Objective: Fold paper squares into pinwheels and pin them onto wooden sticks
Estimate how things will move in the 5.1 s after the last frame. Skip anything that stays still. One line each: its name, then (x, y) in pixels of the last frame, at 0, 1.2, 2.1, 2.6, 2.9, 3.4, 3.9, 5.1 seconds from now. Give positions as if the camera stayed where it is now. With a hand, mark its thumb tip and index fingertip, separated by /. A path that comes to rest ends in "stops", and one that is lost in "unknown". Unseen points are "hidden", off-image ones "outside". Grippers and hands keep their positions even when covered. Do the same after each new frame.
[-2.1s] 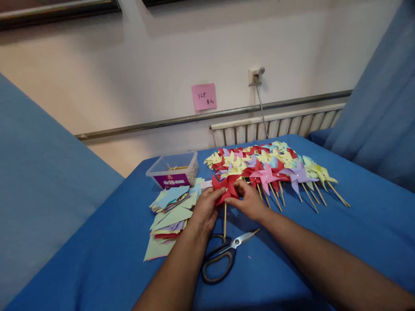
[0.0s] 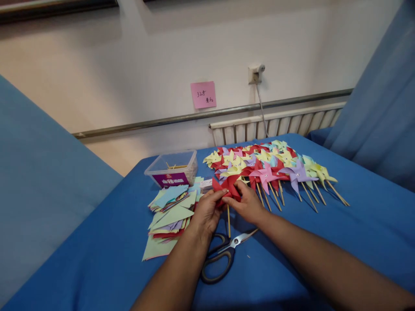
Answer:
red paper pinwheel on a wooden stick: (227, 190) (227, 188) (229, 187) (228, 190) (230, 186) (233, 183) (229, 191) (230, 191)
left hand: (228, 191)/(223, 192) (229, 190)/(225, 189) (229, 189)/(227, 191) (226, 189)/(224, 194) (225, 186)/(224, 190) (219, 183)/(230, 188) (229, 188)/(225, 183) (231, 190)/(226, 181)
right hand: (224, 198)/(234, 196) (228, 190)/(235, 193) (230, 189)/(230, 183) (228, 190)/(228, 186) (231, 185)/(233, 182) (234, 182)/(234, 182) (230, 191)/(228, 187) (231, 193)/(227, 188)

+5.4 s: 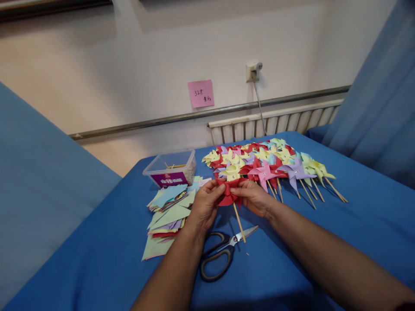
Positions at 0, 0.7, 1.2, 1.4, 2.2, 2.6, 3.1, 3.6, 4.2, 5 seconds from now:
red paper pinwheel on a wooden stick: (228, 190) (228, 190) (229, 186) (232, 184) (231, 182) (232, 181) (232, 183) (232, 182) (216, 172) (215, 176)
left hand: (228, 186)/(225, 181) (229, 187)/(223, 181) (221, 179)/(222, 182) (222, 181)/(223, 183) (239, 191)/(236, 188) (241, 195)/(237, 193) (242, 198)/(237, 192) (241, 197)/(239, 193) (223, 184)/(220, 186) (217, 181)/(215, 183)
right hand: (230, 191)/(226, 187) (228, 191)/(225, 188) (229, 186)/(228, 183) (233, 181)/(232, 181) (231, 182)/(233, 184) (233, 180)/(235, 182) (232, 181)/(237, 184) (241, 172)/(236, 182) (222, 197)/(227, 202) (218, 209)/(228, 209)

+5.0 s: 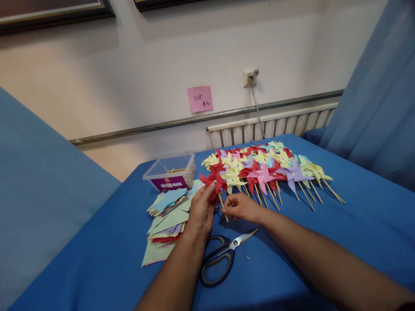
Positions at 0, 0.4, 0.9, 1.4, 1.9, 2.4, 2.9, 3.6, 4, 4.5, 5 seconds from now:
red paper pinwheel on a wooden stick: (215, 180) (215, 182) (217, 181) (218, 184) (233, 182) (231, 180) (231, 182) stops
light blue paper square: (170, 199) (170, 199) (170, 199) (170, 199) (170, 199) (170, 199) (170, 199) (170, 199) (172, 197) (174, 195) (179, 194)
left hand: (217, 184)/(215, 187) (217, 184)/(212, 186) (214, 186)/(209, 185) (219, 187)/(214, 188) (218, 185)/(214, 182) (221, 188)/(218, 185) (222, 189)/(220, 186) (222, 191)/(219, 188) (188, 189)/(187, 186) (171, 200)/(174, 203) (173, 194)/(174, 199)
right hand: (218, 212)/(227, 212) (217, 215)/(225, 213) (217, 215)/(224, 213) (216, 216)/(225, 216) (237, 204)/(241, 211) (238, 200)/(240, 208) (240, 203)/(241, 209) (219, 190)/(222, 204) (210, 208)/(213, 215) (204, 219)/(207, 225) (205, 224)/(206, 229)

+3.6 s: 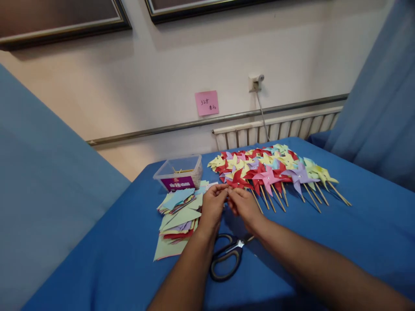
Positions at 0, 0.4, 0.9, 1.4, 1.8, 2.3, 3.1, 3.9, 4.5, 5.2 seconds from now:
light blue paper square: (178, 199) (181, 196) (184, 193) (188, 193) (187, 176) (226, 184) (225, 182) (224, 183) (216, 185) (216, 185)
left hand: (231, 190)/(228, 187) (198, 188)/(196, 185) (181, 198)/(183, 201) (183, 192)/(183, 197) (185, 182)/(183, 181) (218, 193)/(215, 179) (222, 188)/(218, 197) (219, 187)/(218, 185) (216, 187)/(213, 183) (217, 188)/(214, 182)
right hand: (228, 189)/(231, 202) (218, 206)/(221, 213) (213, 217)/(216, 223) (213, 221)/(214, 225) (214, 204)/(212, 215) (231, 183)/(228, 182) (231, 185)/(229, 186) (225, 191)/(225, 190) (227, 191)/(227, 186) (224, 198)/(223, 198)

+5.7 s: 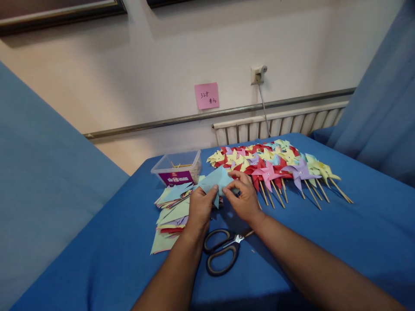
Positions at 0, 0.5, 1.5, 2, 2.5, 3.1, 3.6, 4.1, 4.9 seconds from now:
light blue paper square: (217, 183) (218, 184) (218, 184) (218, 184) (218, 183) (220, 185) (227, 196) (226, 186) (224, 188)
left hand: (221, 185)/(219, 184) (223, 188)/(221, 186) (226, 190)/(222, 184) (225, 190)/(221, 183) (226, 190)/(222, 185) (221, 189)/(218, 187) (226, 198)/(225, 191) (228, 190)/(222, 191) (226, 192)/(220, 196)
right hand: (225, 188)/(226, 192) (227, 188)/(228, 192) (227, 187)/(228, 192) (227, 187)/(228, 192) (227, 187)/(228, 192) (232, 180)/(235, 173) (226, 197)/(224, 184) (227, 184)/(230, 179) (226, 187)/(229, 181)

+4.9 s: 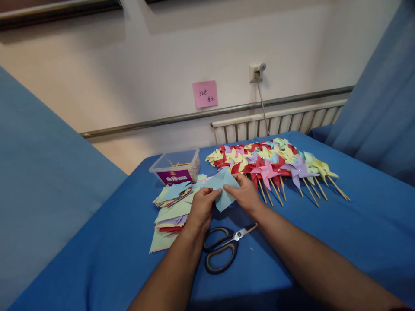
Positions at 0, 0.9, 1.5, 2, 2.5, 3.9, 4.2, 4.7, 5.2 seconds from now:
left hand: (224, 190)/(219, 194) (219, 186)/(218, 188) (222, 188)/(219, 193) (222, 188)/(219, 192) (222, 188)/(219, 193) (222, 194)/(219, 196) (225, 200)/(221, 200) (224, 197)/(221, 200) (227, 190)/(224, 190)
right hand: (224, 185)/(227, 180) (223, 189)/(223, 193) (225, 188)/(227, 193) (224, 189)/(227, 193) (225, 189)/(227, 194) (239, 168)/(232, 174) (225, 194)/(223, 183) (224, 194)/(224, 187) (227, 183)/(231, 179)

